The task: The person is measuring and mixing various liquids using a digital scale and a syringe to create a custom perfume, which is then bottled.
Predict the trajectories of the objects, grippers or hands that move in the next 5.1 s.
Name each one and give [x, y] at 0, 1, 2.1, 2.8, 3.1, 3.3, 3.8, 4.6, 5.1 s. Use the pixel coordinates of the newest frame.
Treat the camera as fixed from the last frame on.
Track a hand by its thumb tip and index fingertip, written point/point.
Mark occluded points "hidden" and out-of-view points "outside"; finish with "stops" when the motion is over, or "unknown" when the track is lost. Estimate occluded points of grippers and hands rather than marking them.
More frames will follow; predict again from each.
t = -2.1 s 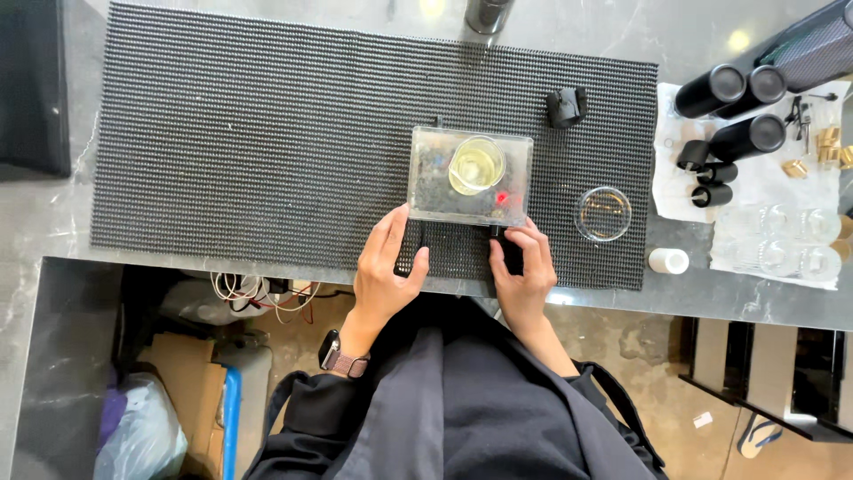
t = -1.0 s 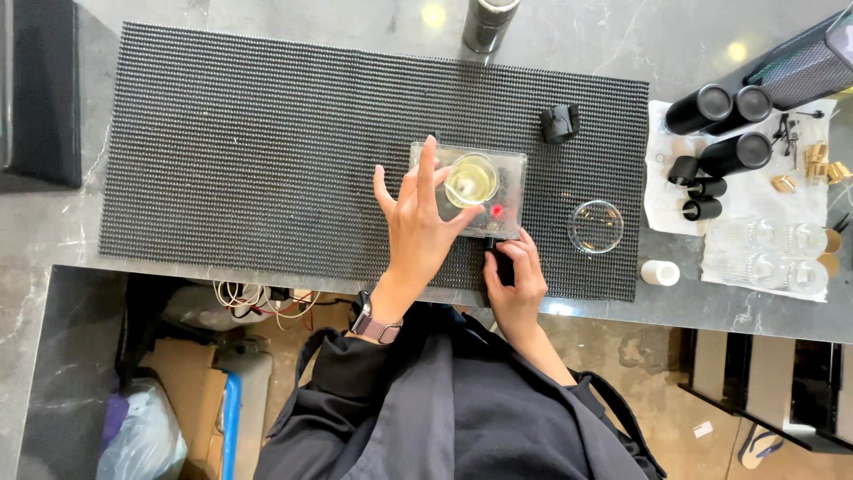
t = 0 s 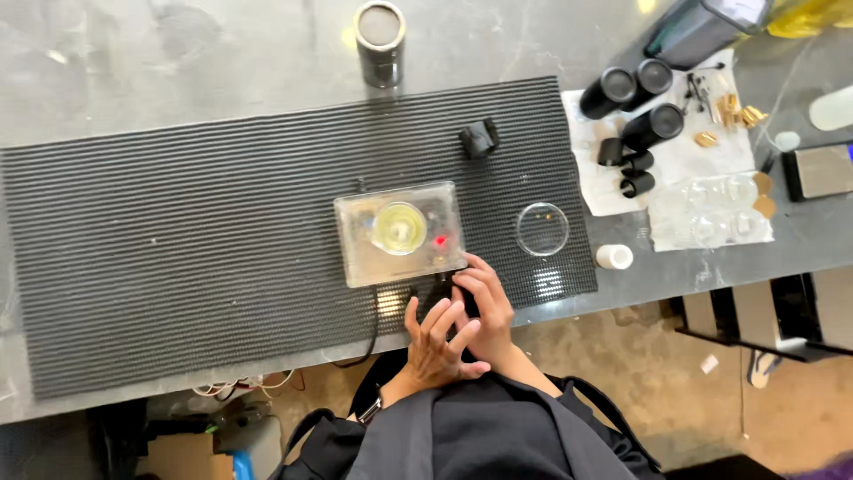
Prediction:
matte black bottle: [653, 127] [653, 127] [653, 127] [623, 125] [680, 122] [797, 126] outside outside outside
digital pocket scale: [821, 171] [821, 171] [821, 171] [821, 171] [821, 171] [828, 173] [836, 145] [848, 140] [848, 140]
left hand: [488, 373]/[479, 322] [715, 352]/[720, 318] [836, 249]/[842, 246] [641, 135]/[625, 108] [703, 129]/[684, 105] [837, 134]/[792, 116] outside [847, 221]/[852, 180] outside
right hand: [455, 285]/[456, 280] [827, 264]/[826, 255] outside outside outside [850, 200]/outside outside/[852, 112] outside outside

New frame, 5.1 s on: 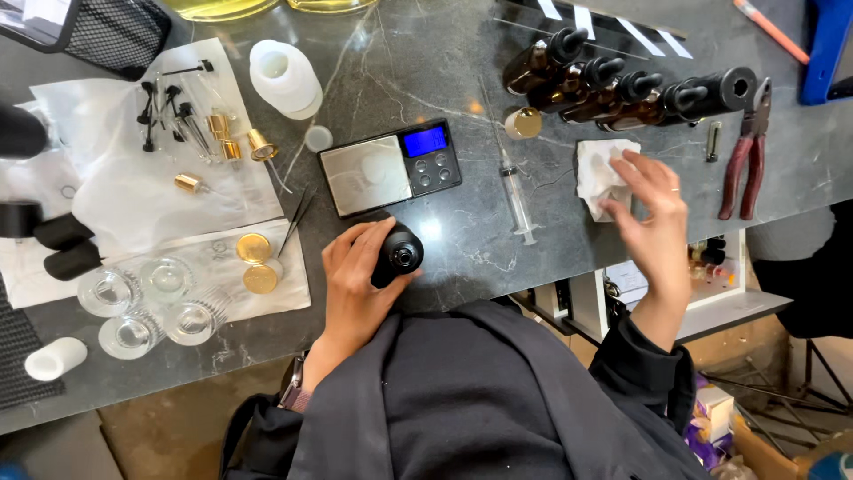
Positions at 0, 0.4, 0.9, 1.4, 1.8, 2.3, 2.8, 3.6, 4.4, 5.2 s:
matte black bottle: [396, 255] [386, 266] [388, 270] [397, 258] [390, 268] [385, 271] [398, 261] [393, 265] [397, 263] [398, 250]
crumpled white tissue: [604, 176] [412, 264] [381, 238] [417, 237] [391, 248] [394, 247] [391, 239] [401, 243] [396, 245] [592, 174]
left hand: [419, 265]/[394, 222] [415, 265]/[391, 231] [405, 257]/[388, 248] [408, 259]/[388, 227] [410, 264]/[385, 246] [411, 261]/[389, 235] [415, 258]/[388, 238] [415, 259]/[386, 229] [413, 259]/[386, 232] [416, 256]/[393, 227]
right hand: [603, 194]/[614, 162] [436, 259]/[425, 258] [384, 249]/[378, 246] [430, 236]/[417, 249] [402, 267]/[385, 249] [386, 258]/[392, 254] [415, 233]/[399, 229] [431, 245]/[409, 248] [415, 242]/[403, 251] [592, 204]/[577, 185]

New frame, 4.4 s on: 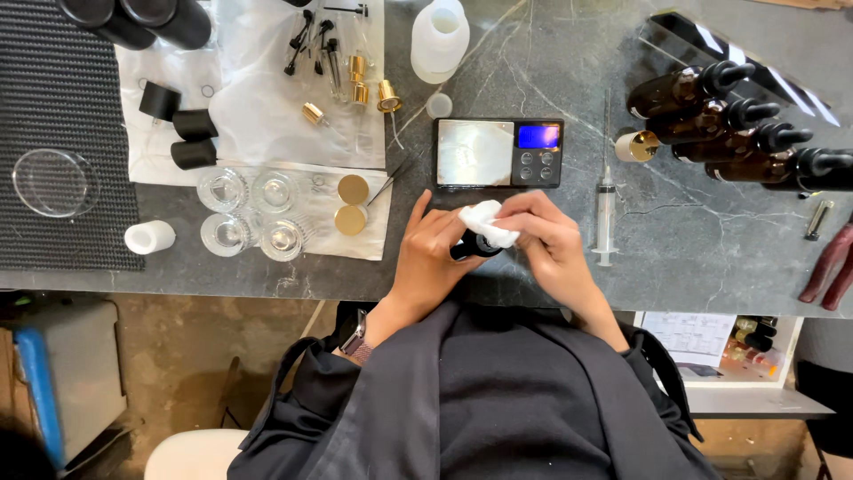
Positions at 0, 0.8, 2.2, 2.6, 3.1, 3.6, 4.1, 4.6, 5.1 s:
small glass beaker: hidden hidden outside outside outside outside outside outside [183, 235]
matte black bottle: [475, 244] [479, 231] [498, 227] stops
crumpled white tissue: [488, 224] [698, 211] hidden hidden hidden hidden hidden hidden [679, 221]
small white stir bar: hidden hidden hidden outside outside outside outside outside [193, 228]
left hand: [490, 245]/[474, 211] [495, 243]/[484, 208] [106, 319]/[38, 314] outside outside outside outside [6, 276]/outside [239, 256]/[181, 195]
right hand: [510, 226]/[494, 232] [687, 241]/[680, 217] [45, 322]/[44, 287] outside outside outside outside outside [426, 204]/[410, 203]

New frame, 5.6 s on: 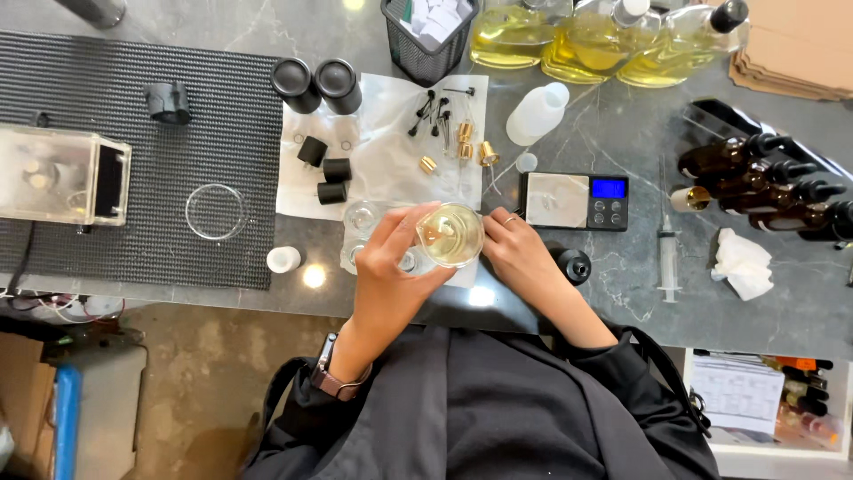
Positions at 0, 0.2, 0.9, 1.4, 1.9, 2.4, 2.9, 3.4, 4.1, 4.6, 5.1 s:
small glass beaker: [450, 235] [460, 231] [468, 239] [468, 240] [460, 237] [420, 232] [373, 238] [377, 240] [441, 280] [530, 293] [682, 280]
black tweezers: [482, 218] [481, 222] [475, 241] [471, 242] [519, 237] [512, 207] [455, 189] [464, 211] [472, 206] [476, 220] [476, 220]
small white stir bar: [448, 239] [453, 223] [458, 237] [454, 234] [482, 235] [471, 218] [433, 194] [448, 191] [469, 185] stops
left hand: [460, 251]/[433, 205] [468, 240]/[443, 197] [464, 247]/[453, 204] [459, 250]/[455, 205] [453, 247]/[442, 206] [415, 254]/[402, 207] [392, 250]/[354, 213] [396, 252]/[358, 213] [452, 291]/[427, 250] [530, 301]/[520, 259] [575, 300]/[564, 239]
right hand: [482, 236]/[482, 243] [483, 242]/[485, 246] [507, 245]/[495, 255] [506, 250]/[490, 256] [575, 247]/[574, 252] [563, 206]/[566, 210] [476, 182]/[468, 184] [495, 201]/[469, 210] [487, 238]/[479, 233] [501, 323]/[551, 267] [637, 292]/[707, 250]

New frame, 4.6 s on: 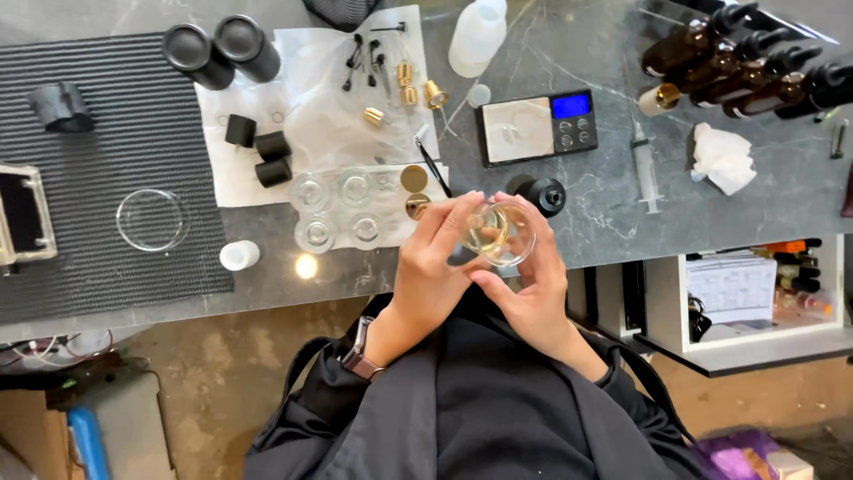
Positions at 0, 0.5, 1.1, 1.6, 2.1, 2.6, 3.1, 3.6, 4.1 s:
small glass beaker: [500, 233] [653, 186] [658, 171] [713, 165] [718, 161] [713, 164] [712, 165] [711, 169] [710, 172]
matte black bottle: [540, 196] [540, 196] [597, 207] [629, 210] [630, 210] [627, 212] stops
left hand: [504, 242]/[483, 199] [553, 232]/[530, 169] [611, 227]/[598, 176] [638, 228]/[636, 175] [642, 231]/[638, 176] [639, 235]/[632, 180] [638, 237]/[631, 182] stops
right hand: [476, 272]/[518, 201] [613, 209]/[679, 146] [642, 190]/[658, 141] [702, 183]/[709, 132] [714, 170]/[705, 137] [738, 169]/[709, 145] [730, 172]/[706, 148] [737, 167]/[703, 155] [747, 165]/[700, 160]

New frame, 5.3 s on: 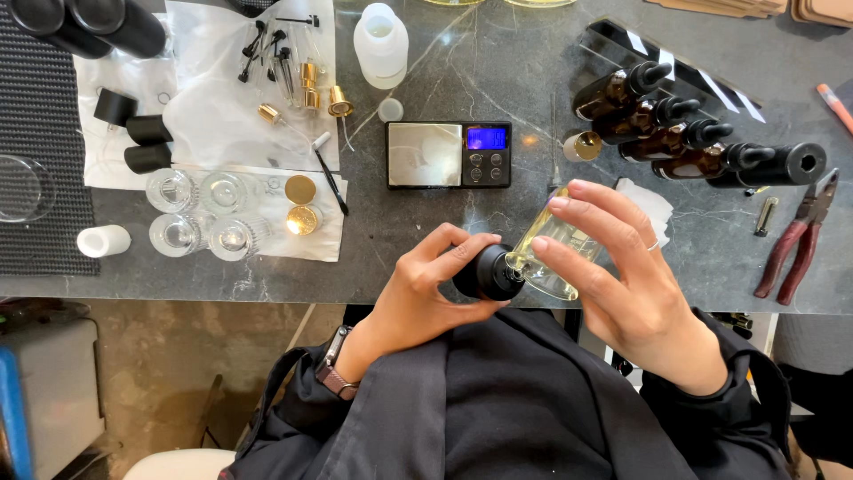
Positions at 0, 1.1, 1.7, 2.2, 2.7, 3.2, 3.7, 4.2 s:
small glass beaker: [556, 249] [557, 253] [553, 256] [548, 257] [540, 259] [530, 264] [524, 203] [508, 80]
matte black bottle: [488, 272] [489, 272] [488, 275] [485, 275] [481, 273] [473, 272] [472, 256] [473, 234]
left hand: [502, 297]/[497, 239] [504, 297]/[498, 241] [502, 299]/[498, 242] [500, 300]/[496, 243] [495, 299]/[493, 241] [489, 297]/[485, 240] [486, 278]/[481, 226] [488, 257]/[484, 208]
right hand: [572, 258]/[541, 242] [569, 267]/[536, 253] [577, 273]/[531, 264] [575, 265]/[523, 270] [564, 271]/[512, 279] [534, 282]/[496, 290] [515, 221]/[523, 164] [491, 112]/[515, 56]

